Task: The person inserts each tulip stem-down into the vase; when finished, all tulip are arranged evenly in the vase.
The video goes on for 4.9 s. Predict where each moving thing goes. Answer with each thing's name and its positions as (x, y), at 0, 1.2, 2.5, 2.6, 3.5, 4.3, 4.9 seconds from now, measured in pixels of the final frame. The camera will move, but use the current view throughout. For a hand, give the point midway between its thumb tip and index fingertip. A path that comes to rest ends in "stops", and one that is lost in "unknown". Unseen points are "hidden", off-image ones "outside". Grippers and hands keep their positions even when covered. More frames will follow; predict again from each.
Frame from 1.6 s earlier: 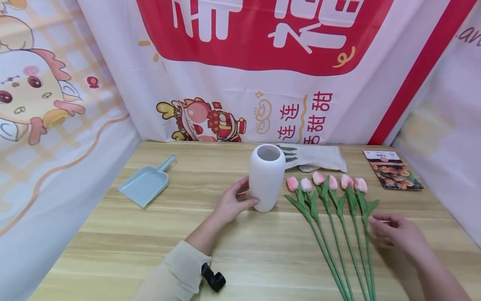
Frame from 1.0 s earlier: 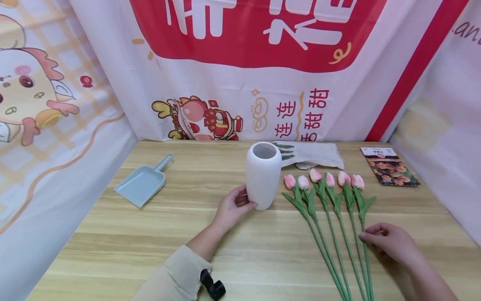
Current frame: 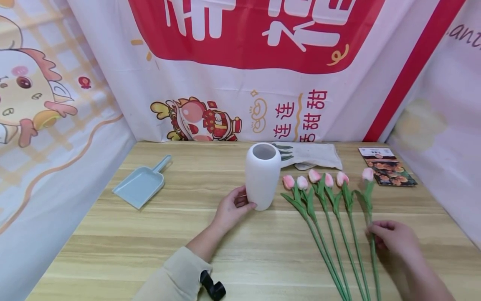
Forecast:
pale pink tulip: (370, 219) (383, 163) (342, 117) (333, 113) (274, 117) (256, 128) (256, 128)
right hand: (363, 227) (365, 169) (311, 128) (304, 128) (265, 145) (264, 144) (296, 149)

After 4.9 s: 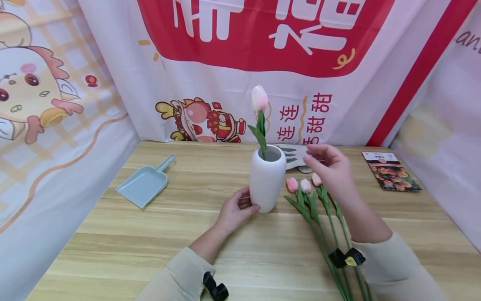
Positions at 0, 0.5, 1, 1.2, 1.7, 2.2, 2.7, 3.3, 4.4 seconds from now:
pink and cream tulip: (352, 201) (352, 201) (352, 201) (352, 201) (356, 225) (356, 224) (361, 219) (367, 201) (376, 152)
right hand: (302, 152) (337, 177) (355, 203) (356, 211) (351, 225) (351, 227) (356, 222) (359, 200) (365, 151)

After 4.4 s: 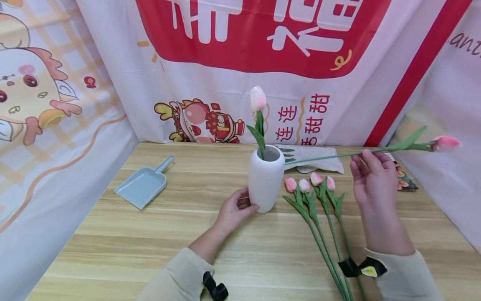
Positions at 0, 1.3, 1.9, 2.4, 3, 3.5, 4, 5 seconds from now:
pink and cream tulip: (374, 151) (309, 114) (282, 112) (272, 127) stops
right hand: (362, 151) (288, 135) (273, 142) (272, 142) (306, 161) (332, 190) (339, 213) (338, 230)

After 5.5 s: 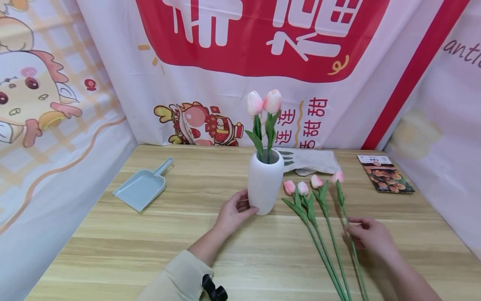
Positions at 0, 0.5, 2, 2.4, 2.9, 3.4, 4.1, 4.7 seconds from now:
pink and cream tulip: (347, 222) (353, 197) (372, 144) (373, 126) (324, 114) (292, 116) (267, 141) (270, 146)
right hand: (343, 223) (346, 196) (351, 142) (341, 132) (295, 137) (275, 144) (269, 148) (293, 159)

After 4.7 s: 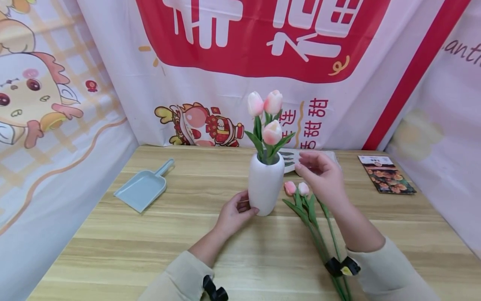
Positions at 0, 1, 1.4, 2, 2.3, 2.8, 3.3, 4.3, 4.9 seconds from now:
bright pink tulip: (330, 227) (330, 227) (330, 227) (330, 226) (331, 225) (340, 211) (351, 189) (382, 158) (379, 134)
right hand: (294, 159) (323, 210) (325, 222) (326, 229) (327, 229) (333, 211) (340, 190) (365, 156) (337, 139)

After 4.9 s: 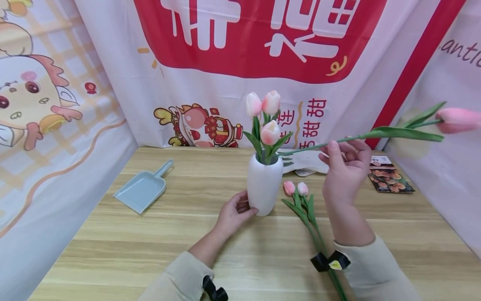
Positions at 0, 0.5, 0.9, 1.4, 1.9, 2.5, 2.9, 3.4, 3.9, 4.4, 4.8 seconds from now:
bright pink tulip: (376, 134) (334, 111) (298, 111) (284, 132) stops
right hand: (335, 139) (296, 135) (279, 141) (274, 148) (283, 148) (305, 177) (314, 197) (314, 218) (314, 232) (315, 233) (320, 226)

